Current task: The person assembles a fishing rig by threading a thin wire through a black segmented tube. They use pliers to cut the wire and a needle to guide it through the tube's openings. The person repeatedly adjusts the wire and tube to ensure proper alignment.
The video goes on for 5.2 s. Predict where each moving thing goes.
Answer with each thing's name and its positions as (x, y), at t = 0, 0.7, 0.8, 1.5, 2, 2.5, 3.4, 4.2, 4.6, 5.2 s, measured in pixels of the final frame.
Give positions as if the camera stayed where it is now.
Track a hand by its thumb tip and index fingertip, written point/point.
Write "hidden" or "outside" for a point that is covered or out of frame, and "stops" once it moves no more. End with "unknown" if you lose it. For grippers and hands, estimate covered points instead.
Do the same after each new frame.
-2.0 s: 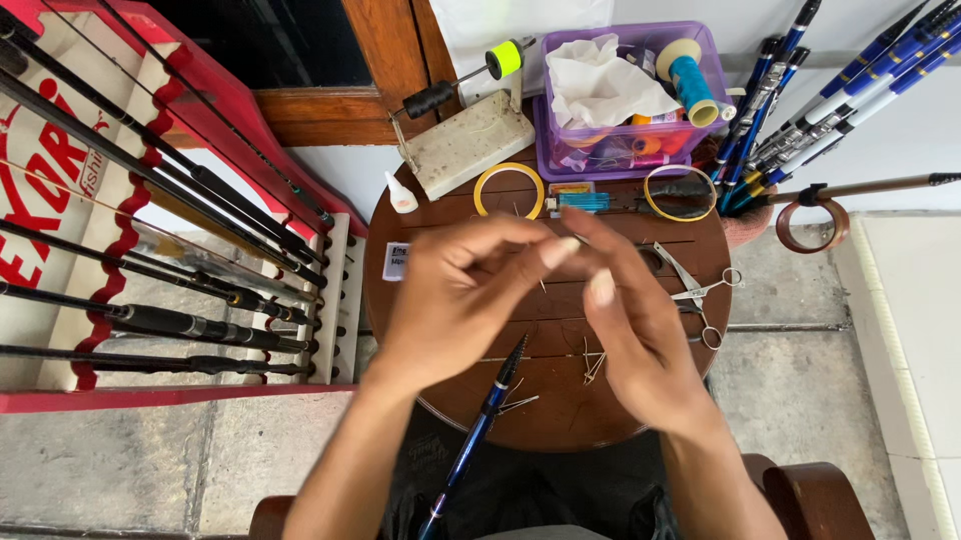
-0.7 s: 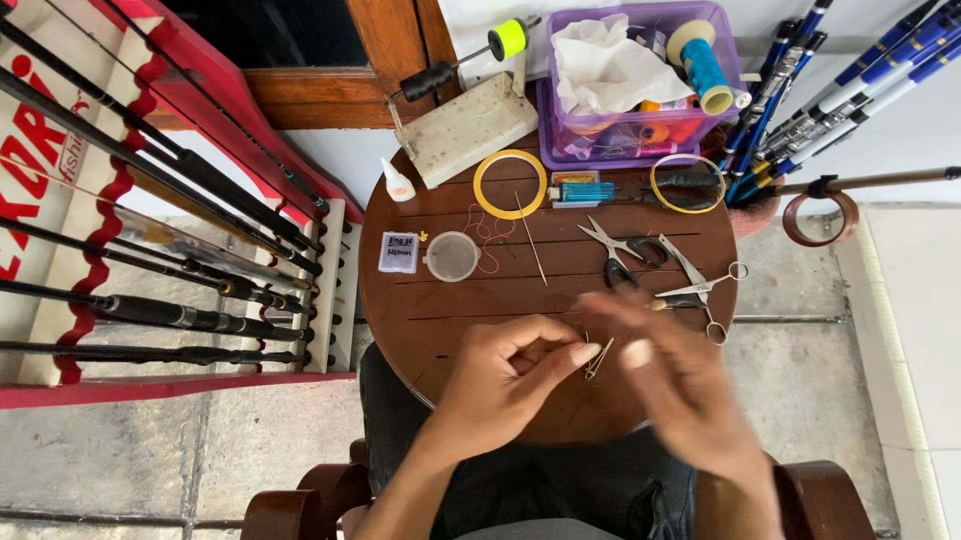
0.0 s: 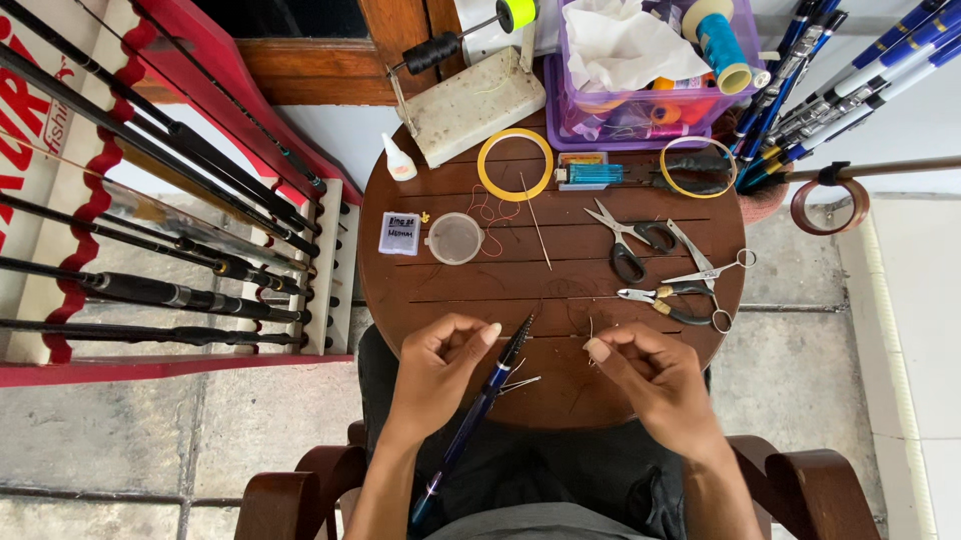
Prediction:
blue telescopic fishing rod with black segmented tip: (479, 409) (472, 397) (468, 400) (475, 404) (477, 403) (508, 393) (517, 376) (521, 344) (556, 374) (538, 346)
thin dark thread: (547, 333) (540, 360) (536, 361) (528, 367) (526, 369) (589, 317) hidden (624, 331) (627, 332) (633, 335)
left hand: (498, 336)/(500, 339) (514, 371)/(509, 343) (511, 374)/(509, 345) (520, 388)/(520, 359) (522, 392)/(521, 367) (568, 387)/(550, 349) (566, 332)/(579, 322) (568, 295)/(563, 297) (640, 355)/(650, 320) (621, 331)/(614, 330)
right hand: (591, 354)/(587, 358) (551, 360)/(549, 372) (548, 361)/(544, 372) (523, 365)/(518, 360) (522, 368)/(515, 367) (583, 330)/(589, 328) (636, 322)/(609, 288) (678, 375)/(679, 288) (665, 383)/(649, 296) (640, 357)/(631, 339)

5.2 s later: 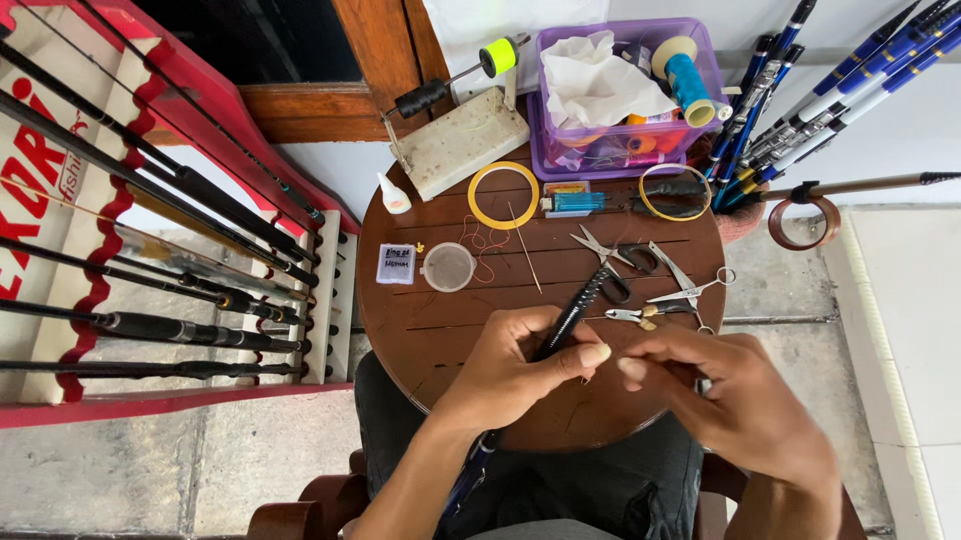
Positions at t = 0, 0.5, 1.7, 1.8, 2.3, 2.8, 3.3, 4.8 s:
blue telescopic fishing rod with black segmented tip: (526, 372) (514, 355) (528, 307) (527, 308) (540, 348) (542, 357) (541, 380) (534, 362)
thin dark thread: (616, 357) (606, 317) (581, 258) (576, 260) hidden hidden hidden hidden
left hand: (604, 354)/(598, 353) (583, 318)/(579, 314) (576, 269)/(570, 254) (572, 274)/(557, 250) (580, 309)/(567, 275) (592, 316)/(587, 275) (577, 308)/(589, 334) (562, 281)/(585, 291)
right hand: (623, 378)/(614, 361) (631, 332)/(626, 328) (582, 267)/(590, 253) (582, 271)/(590, 259) (592, 294)/(600, 292) (637, 324)/(650, 275) (640, 321)/(609, 311) (590, 290)/(586, 286)

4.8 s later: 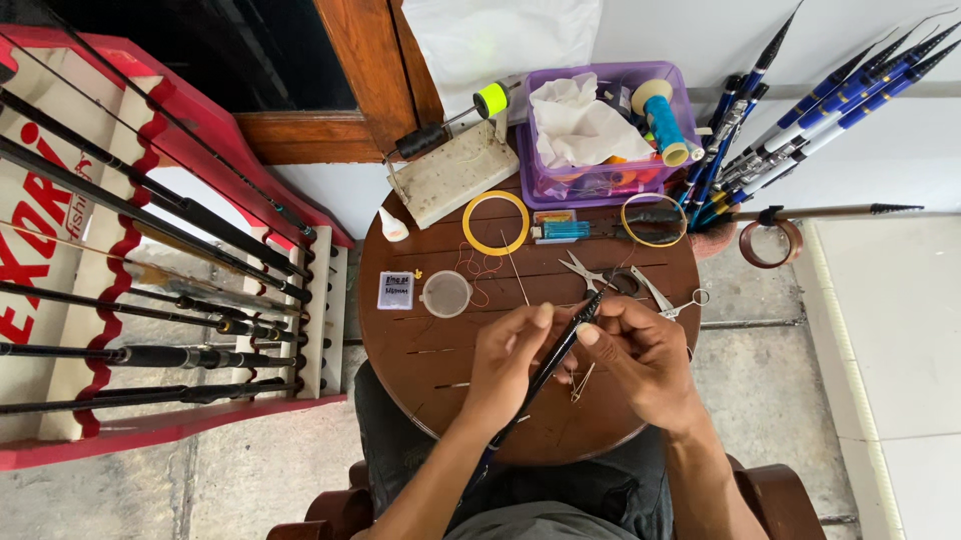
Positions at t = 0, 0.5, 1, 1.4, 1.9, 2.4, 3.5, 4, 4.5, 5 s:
blue telescopic fishing rod with black segmented tip: (529, 393) (542, 399) (545, 398) (543, 399) (541, 401) (543, 399) (545, 402) (549, 407) (550, 407) (547, 395)
left hand: (552, 319)/(573, 326) (572, 339)/(578, 331) (564, 330)/(572, 329) (564, 333)/(566, 332) (566, 331)/(571, 333) (570, 335)/(573, 336) (572, 332)/(578, 336) (574, 339)/(579, 341) (580, 338)/(586, 338) (586, 368)/(585, 340)
right hand: (577, 330)/(573, 324) (593, 337)/(593, 332) (617, 354)/(628, 319) (629, 355)/(631, 331) (611, 354)/(607, 356) (617, 354)/(610, 361) (614, 356)/(606, 356) (604, 357)/(601, 353) (598, 349)/(593, 352) (604, 343)/(597, 338)

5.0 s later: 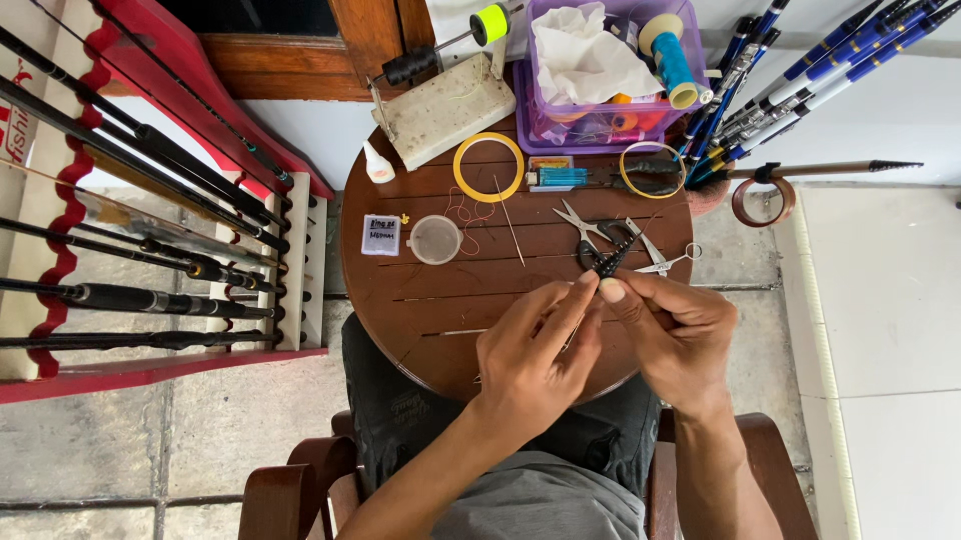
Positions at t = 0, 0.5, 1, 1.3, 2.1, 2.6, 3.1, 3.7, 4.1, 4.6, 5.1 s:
blue telescopic fishing rod with black segmented tip: (547, 336) (522, 318) (523, 312) (526, 320) (528, 321) (531, 322) (534, 318) (535, 319) (535, 321) (538, 325) (539, 327)
thin dark thread: hidden (613, 283) (618, 279) (625, 283) (631, 290) (630, 289) (635, 291) (633, 292) (635, 294) stops
left hand: (589, 308)/(593, 277) (571, 285)/(563, 241) (570, 291)/(568, 251) (564, 293)/(577, 261) (557, 295)/(576, 264) (571, 299)/(591, 273) (584, 305)/(574, 285) (580, 305)/(572, 293) (572, 294)/(584, 285) (573, 300)/(595, 286) (569, 298)/(594, 293)
right hand: (607, 285)/(600, 279) (645, 295)/(644, 307) (660, 292)/(667, 317) (669, 295)/(673, 317) (673, 314)/(674, 323) (672, 313)/(673, 320) (673, 314)/(673, 318) (674, 315)/(674, 322) (679, 316)/(679, 323) stops

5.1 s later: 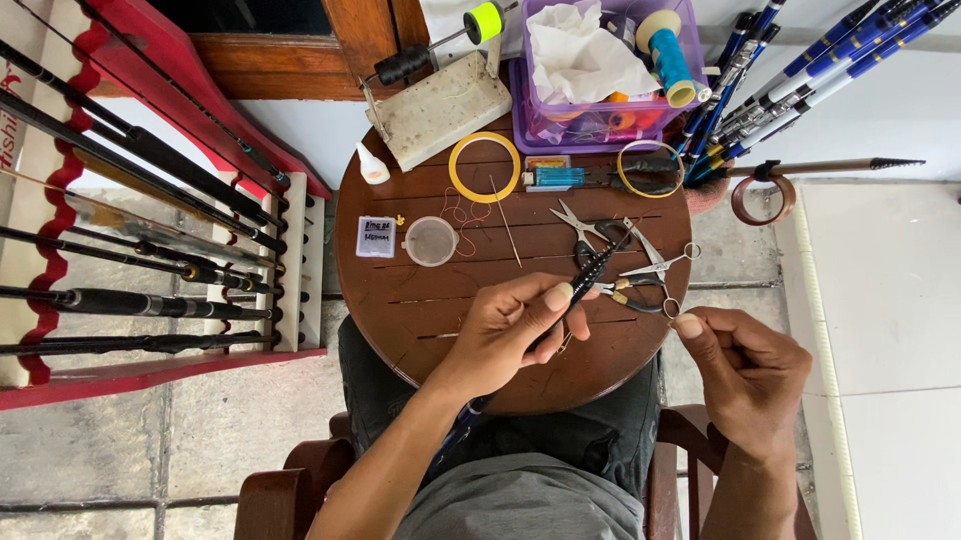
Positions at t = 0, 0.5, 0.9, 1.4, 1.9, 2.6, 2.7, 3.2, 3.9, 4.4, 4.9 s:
thin dark thread: (640, 300) (634, 301) (636, 302) (637, 302) (634, 300) (639, 304) (639, 304) (635, 302) (635, 302) (624, 295) (614, 288)
left hand: (567, 302)/(593, 297) (575, 309)/(581, 294) (574, 309)/(577, 300) (587, 318)/(574, 302) (569, 303)/(578, 299) (576, 305)/(587, 312) (575, 304)/(593, 311) (570, 305)/(576, 303) (594, 322)/(580, 295) (607, 314)/(606, 292) (600, 292)/(594, 290)
right hand: (682, 322)/(682, 328) (673, 329)/(673, 334) (674, 324)/(677, 329) (677, 324)/(678, 326) (679, 325)/(679, 330) (681, 323)/(681, 328) (679, 324)/(680, 329) (681, 323)/(680, 328) (669, 322)/(668, 320) (656, 310)/(656, 313) (643, 297)/(641, 299)

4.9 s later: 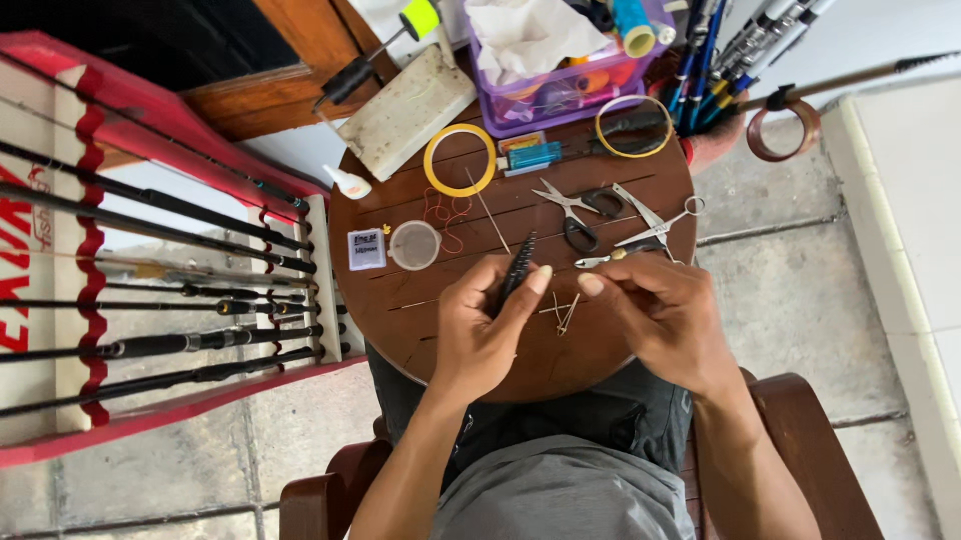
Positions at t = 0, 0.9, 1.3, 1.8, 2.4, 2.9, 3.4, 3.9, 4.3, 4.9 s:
blue telescopic fishing rod with black segmented tip: (486, 324) (456, 309) (467, 331) (464, 335) (444, 338) (451, 333) stops
metal nail clipper: (565, 314) (549, 336) (576, 281) (584, 282) (592, 282) (573, 274) (538, 289) (534, 289) (537, 292) (534, 297)
left hand: (544, 278)/(541, 277) (502, 255)/(503, 260) (513, 267)/(514, 267) (500, 283)/(500, 267) (499, 278)/(502, 279) (509, 272)/(512, 276) (513, 279)/(513, 277) stops
right hand: (587, 277)/(585, 280) (547, 346)/(563, 347) (557, 301)/(589, 268) (484, 279)/(461, 265) (569, 269)/(604, 245) (569, 287)/(581, 241) (531, 326)/(580, 291) (525, 322)/(574, 289) (530, 329)/(575, 295) (517, 327)/(561, 299)

